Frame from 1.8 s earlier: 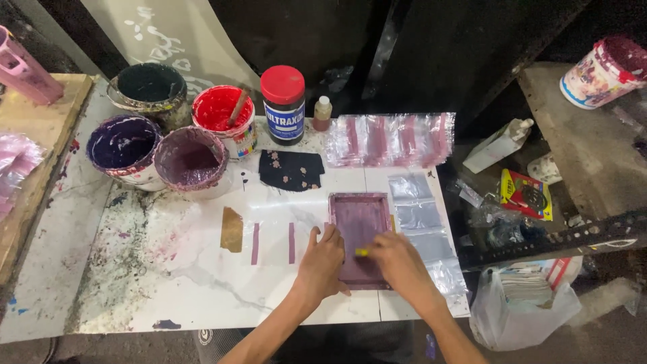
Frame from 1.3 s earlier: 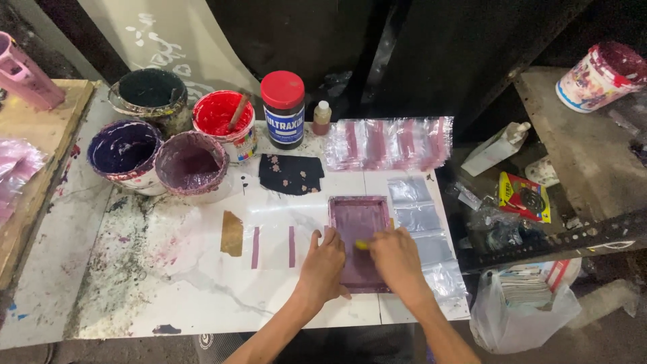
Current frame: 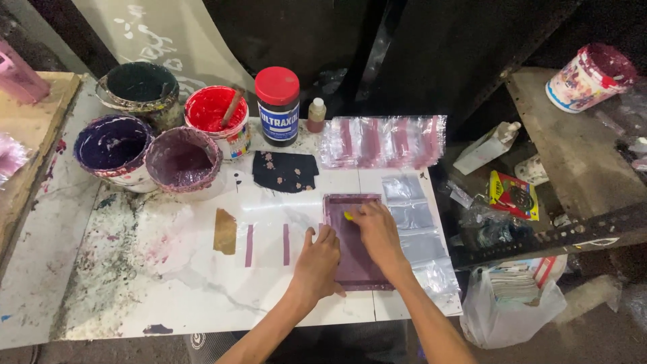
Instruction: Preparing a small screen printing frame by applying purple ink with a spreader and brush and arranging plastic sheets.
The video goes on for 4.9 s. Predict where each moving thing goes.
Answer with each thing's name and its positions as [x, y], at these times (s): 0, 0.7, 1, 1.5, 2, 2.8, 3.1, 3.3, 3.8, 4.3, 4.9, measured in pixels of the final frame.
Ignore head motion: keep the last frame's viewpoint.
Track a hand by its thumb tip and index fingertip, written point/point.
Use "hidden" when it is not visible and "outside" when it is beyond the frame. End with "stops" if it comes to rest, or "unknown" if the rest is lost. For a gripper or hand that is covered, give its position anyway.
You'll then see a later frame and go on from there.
yellow squeegee: [349, 215] [361, 246] [345, 207] [360, 275] [348, 246] [355, 259] [360, 269] [366, 221] [351, 200] [355, 197] [355, 197]
left hand: [345, 294]/[329, 244] [342, 297]/[331, 251] [345, 294]/[330, 243] [346, 295]/[330, 246] [344, 295]/[331, 245] [344, 295]/[330, 245] [345, 295]/[331, 245] [345, 295]/[331, 245] [346, 296]/[331, 245] [351, 270]/[334, 242] [310, 256]/[311, 257]
right hand: [361, 218]/[354, 216] [369, 251]/[360, 251] [355, 210]/[351, 213] [369, 283]/[356, 279] [362, 254]/[350, 247] [367, 265]/[352, 257] [374, 269]/[359, 268] [370, 223]/[363, 226] [354, 202]/[349, 202] [384, 203]/[377, 190] [383, 252]/[386, 231]

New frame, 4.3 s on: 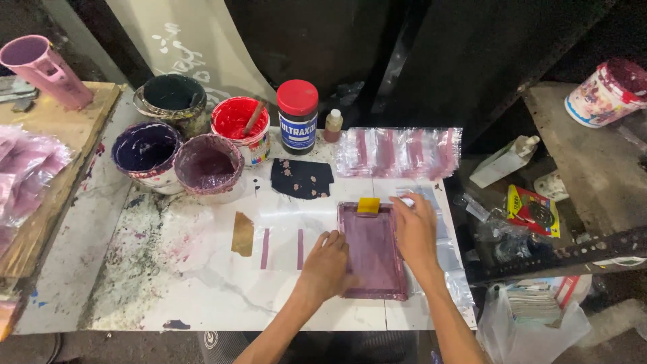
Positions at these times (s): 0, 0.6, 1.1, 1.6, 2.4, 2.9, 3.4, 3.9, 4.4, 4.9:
yellow squeegee: [368, 205] [368, 205] [368, 205] [368, 205] [368, 205] [368, 205] [368, 205] [368, 205] [368, 199] [267, 200]
purple screen printing frame: [371, 250] [369, 249] [369, 250] [369, 249] [370, 249] [370, 250] [370, 250] [370, 248] [368, 243] [266, 249]
left hand: [363, 276]/[346, 248] [323, 261]/[323, 262] [321, 259]/[324, 266] [322, 263]/[327, 264] [323, 262]/[327, 263] [321, 263]/[328, 265] [323, 262]/[328, 264] [330, 248]/[333, 246] [342, 245]/[339, 234] [234, 236]/[243, 255]
right hand: [397, 210]/[390, 198] [395, 259]/[398, 239] [392, 262]/[399, 240] [393, 262]/[398, 246] [392, 260]/[397, 245] [392, 260]/[396, 244] [392, 258]/[397, 245] [392, 258]/[397, 245] [391, 254]/[394, 241] [294, 257]/[290, 247]

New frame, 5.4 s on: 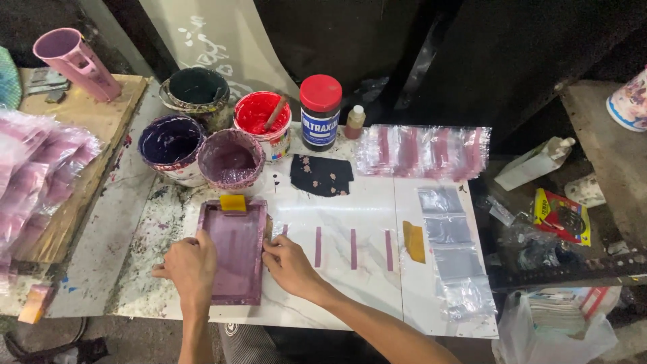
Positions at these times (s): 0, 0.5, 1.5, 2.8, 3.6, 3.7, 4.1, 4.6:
clear plastic sheet with purple stripes: [336, 248] [336, 248] [337, 249] [358, 248] [379, 225] [391, 210] [430, 153] [432, 149]
left hand: [199, 234]/[210, 262] [206, 234]/[196, 229] [344, 248]/[365, 220] [294, 242]/[298, 215] [317, 212]/[319, 188] [329, 196]/[328, 174] [370, 140]/[367, 125] [376, 136]/[372, 121]
right hand: [265, 252]/[260, 243] [279, 246]/[271, 237] [400, 238]/[400, 237] [422, 247]/[434, 244] [445, 231]/[455, 227] [456, 217]/[468, 214] [492, 151]/[503, 148] [488, 138]/[497, 137]

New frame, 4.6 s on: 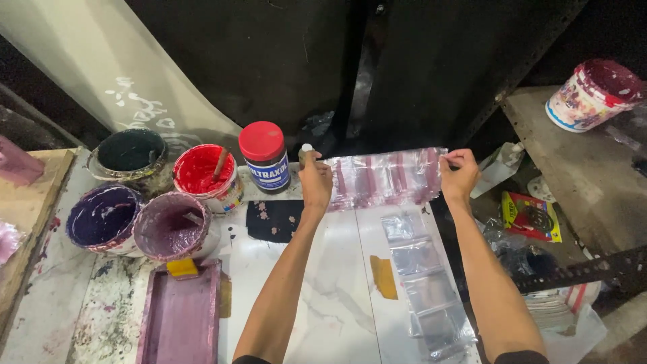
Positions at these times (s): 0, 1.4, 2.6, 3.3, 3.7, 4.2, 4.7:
clear plastic sheet with purple stripes: [385, 178] [381, 182] [374, 186] stops
black floral cloth: [277, 220] [277, 220] [344, 289] [342, 319] [310, 319] [278, 301] [300, 319]
left hand: [328, 172]/[321, 157] [317, 190]/[321, 177] [357, 289]/[362, 263] [356, 321]/[361, 294] [323, 319]/[322, 288] [303, 293]/[287, 265] [282, 290]/[278, 263]
right hand: [440, 157]/[448, 156] [443, 167]/[439, 164] [377, 260]/[374, 254] [366, 270]/[363, 265] [349, 280]/[338, 276] [326, 298]/[318, 290] [294, 317]/[297, 281]

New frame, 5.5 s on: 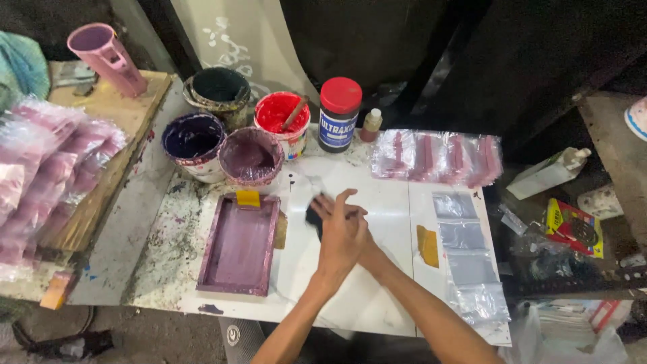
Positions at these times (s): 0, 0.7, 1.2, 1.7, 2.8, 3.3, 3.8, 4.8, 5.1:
black floral cloth: [321, 217] [297, 295] [325, 293] [327, 273] [314, 281] [376, 229] [390, 223] [329, 208] [348, 267]
left hand: [358, 216]/[352, 189] [345, 200]/[343, 185] [342, 207]/[340, 193] [323, 209]/[323, 192] [296, 199]/[292, 186] [313, 207]/[310, 192] [319, 215]/[317, 198] [302, 223]/[299, 209] [323, 226]/[322, 211]
right hand: [297, 302]/[296, 287] [299, 305]/[279, 288] [332, 303]/[314, 282] [324, 286]/[317, 268] [287, 285]/[278, 275] [368, 228]/[367, 204] [382, 224]/[386, 199] [315, 210]/[318, 186] [338, 278]/[331, 250]

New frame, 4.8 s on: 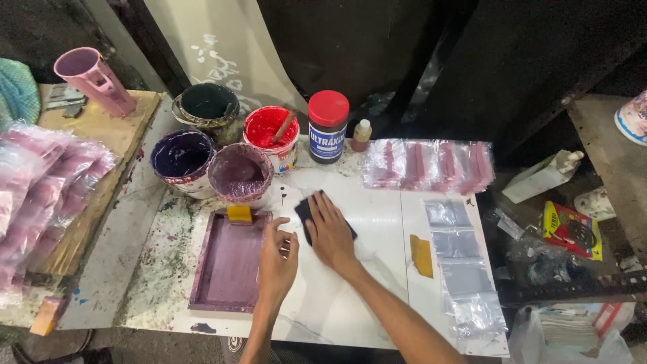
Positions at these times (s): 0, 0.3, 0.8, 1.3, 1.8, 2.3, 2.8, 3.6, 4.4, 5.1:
black floral cloth: [321, 218] [341, 277] [349, 248] [355, 284] [333, 241] [348, 255] [324, 204] [324, 186] stops
blank clear plastic sheet: [462, 265] [462, 265] [462, 265] [462, 265] [462, 265] [462, 265] [462, 265] [462, 265] [468, 270] [481, 278]
left hand: [293, 235]/[290, 221] [314, 238]/[313, 223] [323, 231]/[319, 214] [324, 228]/[322, 215] [305, 224]/[301, 211] [315, 221]/[306, 204] [315, 222]/[320, 196] [323, 201]/[313, 183] [400, 244]/[399, 217] [464, 230]/[452, 209]
right hand: [307, 220]/[310, 196] [332, 290]/[323, 261] [340, 260]/[329, 238] [341, 292]/[331, 262] [312, 243]/[308, 222] [342, 262]/[336, 232] [322, 208]/[318, 182] [344, 199]/[339, 184] [448, 221]/[448, 218] [457, 229]/[460, 227]

